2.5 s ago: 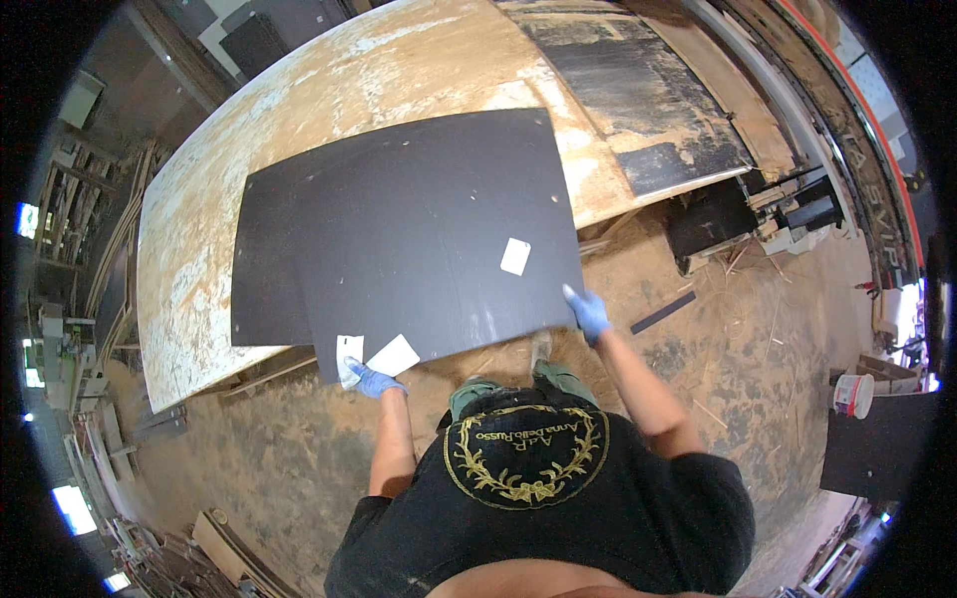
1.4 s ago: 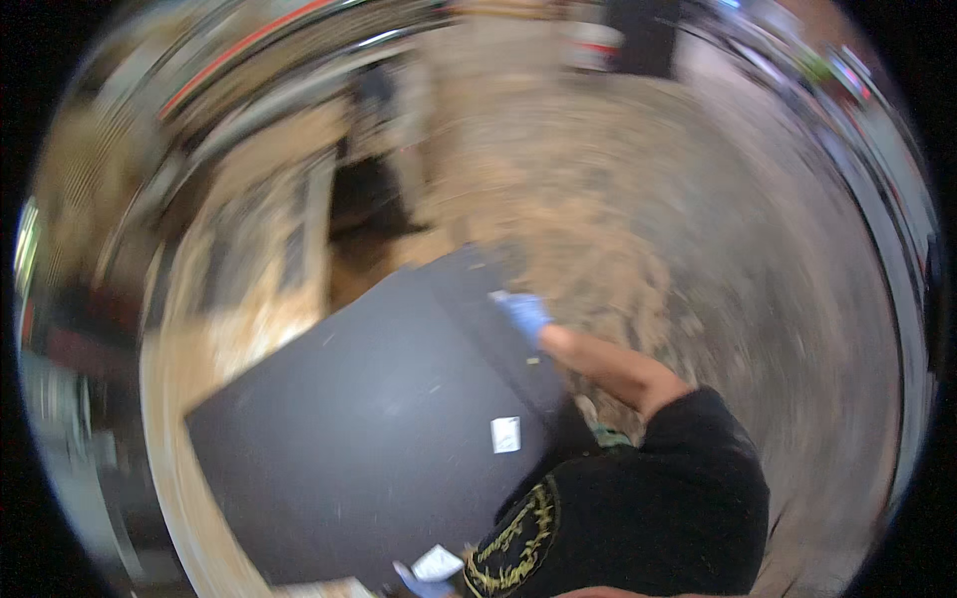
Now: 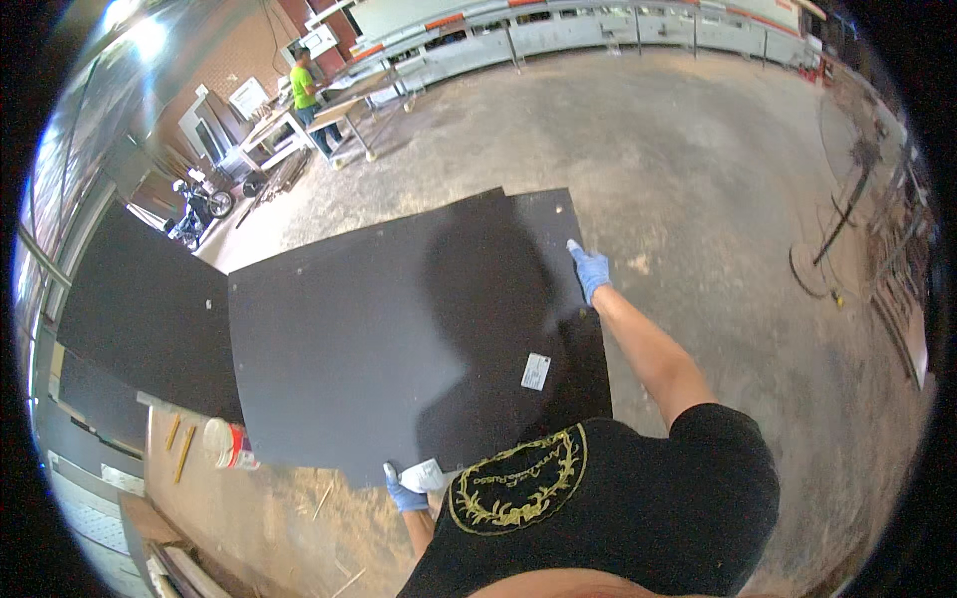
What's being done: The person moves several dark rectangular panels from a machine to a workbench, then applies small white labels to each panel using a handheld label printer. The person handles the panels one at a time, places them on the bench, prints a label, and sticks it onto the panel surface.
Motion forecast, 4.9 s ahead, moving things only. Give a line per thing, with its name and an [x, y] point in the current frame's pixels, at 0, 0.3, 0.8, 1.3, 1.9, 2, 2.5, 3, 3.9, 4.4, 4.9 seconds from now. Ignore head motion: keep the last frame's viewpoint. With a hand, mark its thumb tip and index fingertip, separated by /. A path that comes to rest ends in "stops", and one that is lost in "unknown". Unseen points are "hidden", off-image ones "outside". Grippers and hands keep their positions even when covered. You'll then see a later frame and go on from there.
stack of dark rectangular panels: [419, 336] [378, 233] [365, 132] [341, 105] [327, 101] [326, 105] [322, 108] [328, 101] [302, 105] hidden hidden
white label paper strip: [422, 477] [393, 387] [357, 249] [340, 198] [328, 158] [330, 161] [325, 157] [330, 149] [303, 167] [321, 173] [357, 182]
left hand: [388, 466]/[405, 454] [363, 374]/[381, 366] [339, 240]/[353, 240] [327, 169]/[338, 171] [317, 153]/[325, 153] [319, 156]/[327, 156] [318, 152]/[325, 154] [329, 142]/[329, 148] [306, 162]/[304, 171] [322, 171]/[322, 179] [358, 180]/[363, 189]
right hand: [572, 244]/[573, 257] [506, 182]/[511, 194] [445, 109]/[451, 116] [388, 92]/[394, 98] [393, 78]/[401, 83] [393, 81]/[401, 86] [396, 97]/[404, 101] [381, 113]/[380, 124] [306, 157]/[308, 164] [318, 169]/[318, 173] [341, 184]/[343, 191]

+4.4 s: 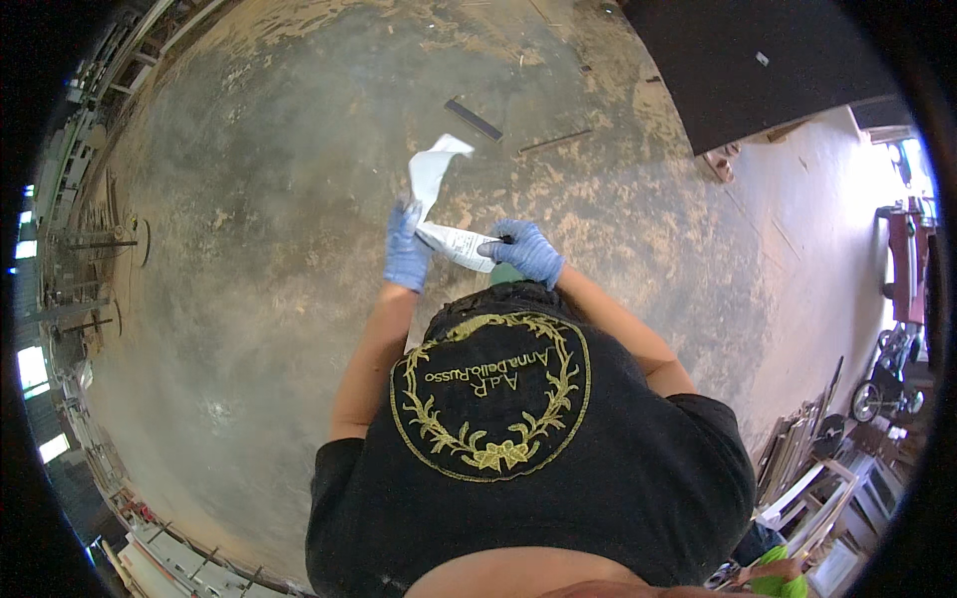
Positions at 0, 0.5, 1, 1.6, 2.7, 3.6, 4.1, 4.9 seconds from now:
white label paper strip: [437, 217] [302, 183] [280, 106] [291, 6] outside outside stops
left hand: [415, 207]/[418, 193] [292, 181]/[291, 175] [267, 109]/[266, 109] [293, 8]/[292, 8] outside outside stops
right hand: [484, 255]/[487, 250] [347, 184]/[354, 183] [312, 92]/[319, 97] outside outside outside outside outside

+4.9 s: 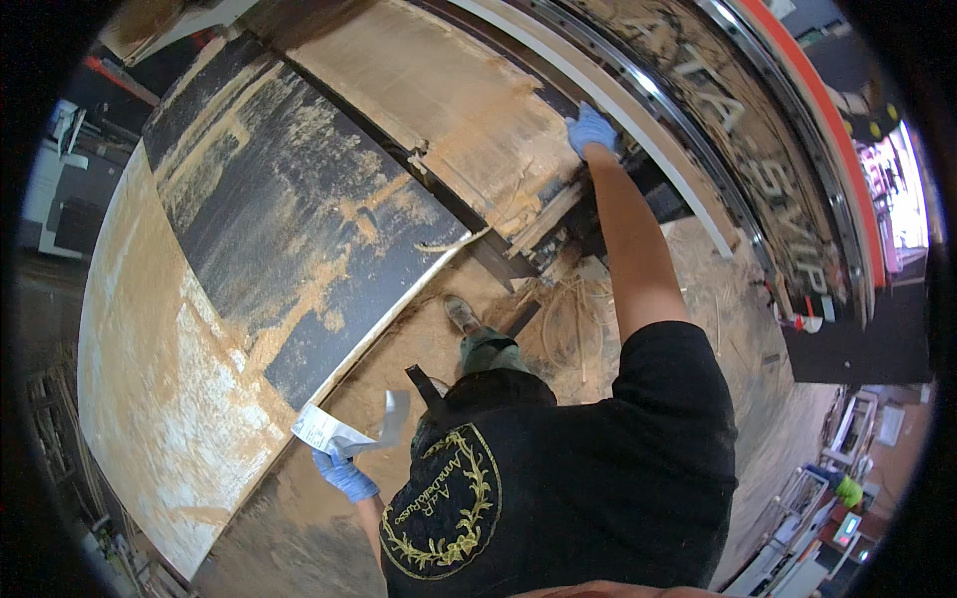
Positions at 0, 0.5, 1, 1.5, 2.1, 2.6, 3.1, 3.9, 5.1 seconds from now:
white label paper strip: [344, 434] [340, 418] [323, 437] [389, 373] [365, 412] [371, 424] [376, 418] hidden [337, 489]
thin dark offcut strip: hidden [429, 104] [501, 205] [848, 392] hidden hidden hidden hidden hidden
long narrow dark panel: hidden hidden hidden hidden hidden hidden hidden [460, 312] [280, 319]
left hand: [327, 439]/[321, 433] [328, 423]/[319, 416] [315, 438]/[309, 426] [384, 373]/[381, 358] [352, 415]/[341, 406] [362, 423]/[347, 415] [369, 421]/[354, 408] [401, 436]/[389, 410] [303, 484]/[289, 479]
right hand: [570, 120]/[589, 107] [517, 179]/[536, 152] [561, 345]/[578, 326] [765, 398]/[771, 404] [593, 166]/[584, 168] [562, 185]/[570, 178] [588, 167]/[578, 165] [540, 289]/[506, 288] [460, 333]/[465, 325]

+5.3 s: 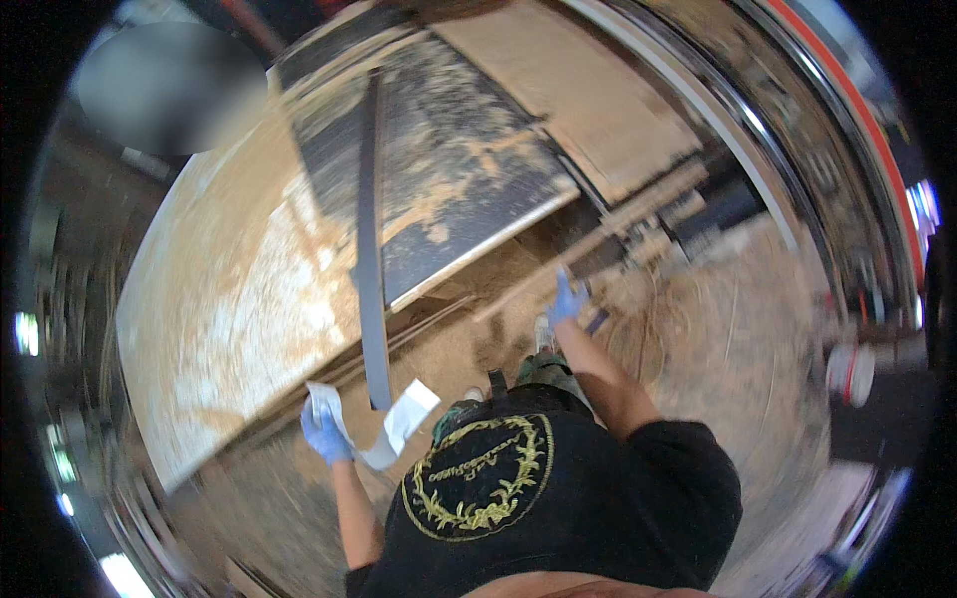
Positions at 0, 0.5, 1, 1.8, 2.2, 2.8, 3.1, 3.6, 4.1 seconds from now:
white label paper strip: [371, 434] [312, 441] [320, 492] [287, 425] [296, 411] [347, 448] [361, 451] [382, 427] [392, 427]
long dark offcut strip with raw wood edge: [591, 239] [556, 243] [570, 238] [422, 461] [757, 430] hidden hidden hidden hidden
left hand: [324, 405]/[313, 397] [299, 419]/[294, 408] [317, 481]/[295, 463] [274, 416]/[271, 405] [266, 393]/[265, 383] [327, 439]/[335, 425] [339, 445]/[348, 433] [356, 421]/[362, 416] [375, 428]/[377, 423]
right hand: [562, 276]/[567, 278] [506, 308]/[510, 307] [519, 257]/[529, 259] [348, 489]/[348, 478] [726, 410]/[717, 402] [340, 440]/[337, 405] [358, 442]/[349, 418] [375, 439]/[377, 432] [369, 325]/[361, 318]

